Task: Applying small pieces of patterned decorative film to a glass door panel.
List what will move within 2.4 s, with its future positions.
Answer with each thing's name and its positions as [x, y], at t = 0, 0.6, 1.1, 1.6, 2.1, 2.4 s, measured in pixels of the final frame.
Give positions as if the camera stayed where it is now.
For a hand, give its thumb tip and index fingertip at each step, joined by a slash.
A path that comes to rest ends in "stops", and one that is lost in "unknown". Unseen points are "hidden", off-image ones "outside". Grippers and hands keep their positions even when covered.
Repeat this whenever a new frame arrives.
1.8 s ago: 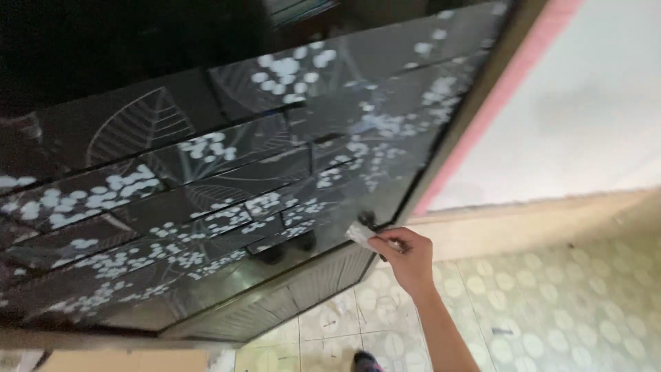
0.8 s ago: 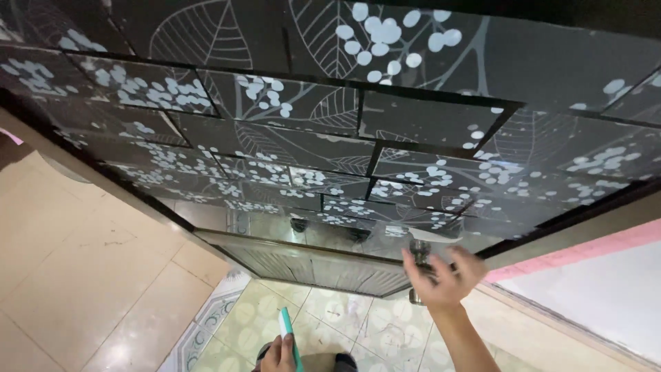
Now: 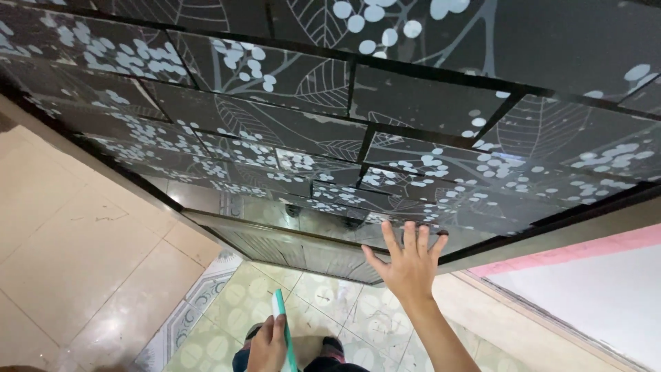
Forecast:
teal and white squeegee: [282, 322] [290, 305] [358, 269] [330, 271] [329, 267] [323, 269]
left hand: [280, 313]/[272, 319] [349, 291]/[335, 295] [416, 251]/[404, 257] [379, 238]/[370, 250] [380, 236]/[372, 249] [371, 235]/[364, 247]
right hand: [362, 246]/[385, 222] [411, 255]/[430, 242] [431, 249]/[436, 230] stops

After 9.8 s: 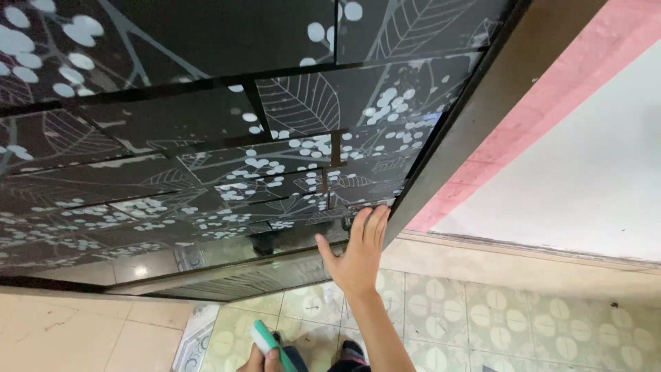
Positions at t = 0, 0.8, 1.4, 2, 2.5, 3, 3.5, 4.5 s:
teal and white squeegee: [268, 342] [307, 274] [309, 267] [309, 264] [338, 259] [318, 264] [319, 271] [314, 267]
left hand: [269, 349]/[273, 335] [356, 227]/[346, 240] [353, 224]/[345, 235] [354, 223]/[346, 236] [384, 216]/[376, 229] [361, 222]/[354, 235] [358, 225]/[351, 239] [355, 221]/[349, 236]
right hand: [319, 235]/[367, 206] [390, 201]/[421, 169] [391, 199]/[422, 168] [390, 197]/[415, 172] [390, 203]/[408, 177] stops

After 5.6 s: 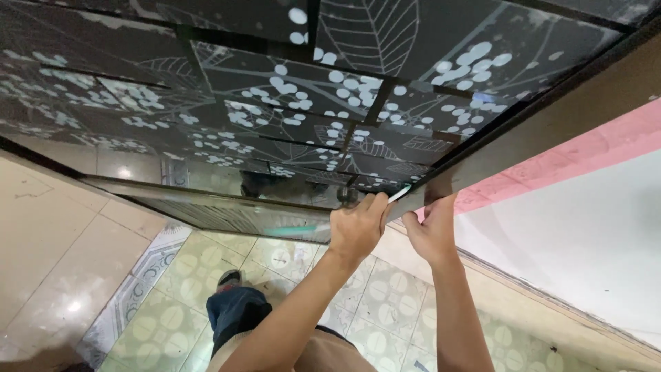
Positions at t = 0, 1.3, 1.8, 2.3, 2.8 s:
teal and white squeegee: [330, 224] [276, 235] [278, 222] [285, 224] [290, 234]
left hand: [389, 203]/[381, 210] [328, 199]/[316, 213] [335, 191]/[321, 200] [342, 196]/[332, 200] [349, 205]/[338, 213]
right hand: [406, 205]/[418, 205] [390, 193]/[440, 170] [392, 193]/[446, 173] [381, 184]/[446, 168] [388, 189]/[450, 171]

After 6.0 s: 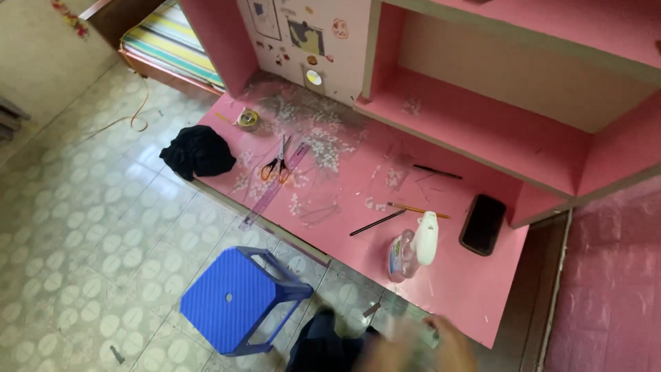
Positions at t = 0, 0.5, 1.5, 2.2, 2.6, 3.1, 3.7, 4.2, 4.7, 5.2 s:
teal and white squeegee: hidden [323, 241] [347, 205] [374, 186] [351, 183] [363, 293] outside outside outside outside
patterned film strip: hidden hidden [388, 178] [414, 166] [395, 162] [406, 313] outside outside outside hidden
clear spray bottle with white trigger: [413, 250] [414, 253] [412, 225] [399, 221] [408, 217] [418, 228] hidden hidden hidden hidden
right hand: [410, 335]/[420, 326] [400, 248]/[412, 230] [400, 209]/[408, 193] [389, 214]/[396, 194] [399, 207]/[411, 190] [397, 241]/[453, 227] outside outside outside outside

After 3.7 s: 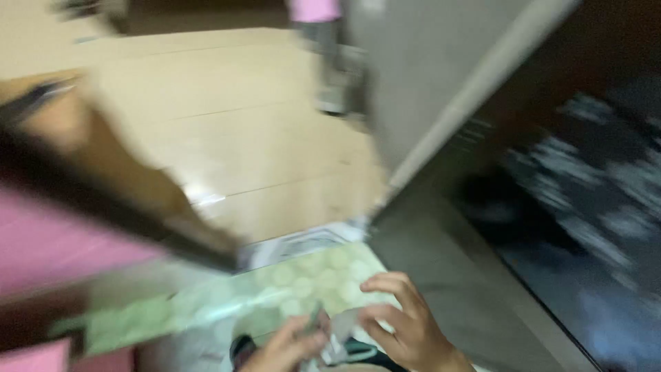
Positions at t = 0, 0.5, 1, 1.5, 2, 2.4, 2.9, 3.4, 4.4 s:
teal and white squeegee: [312, 329] [437, 237] [431, 226] [410, 258] [401, 260] [433, 205] [455, 202] [448, 199] [459, 191]
patterned film strip: [346, 331] [518, 198] [522, 189] [528, 191] [517, 187] [528, 190] stops
left hand: [327, 332]/[330, 338] [453, 244]/[447, 251] [443, 213]/[444, 219] [419, 242]/[416, 251] [406, 244]/[406, 250] [479, 217]/[470, 217] [507, 206]/[494, 207] [496, 191]/[483, 196] [503, 190]/[490, 197]
right hand: [365, 318]/[368, 315] [531, 223]/[529, 223] [539, 208]/[537, 216] [479, 216]/[499, 195] [478, 209]/[510, 188] [513, 231]/[536, 206] [521, 234]/[531, 208] stops

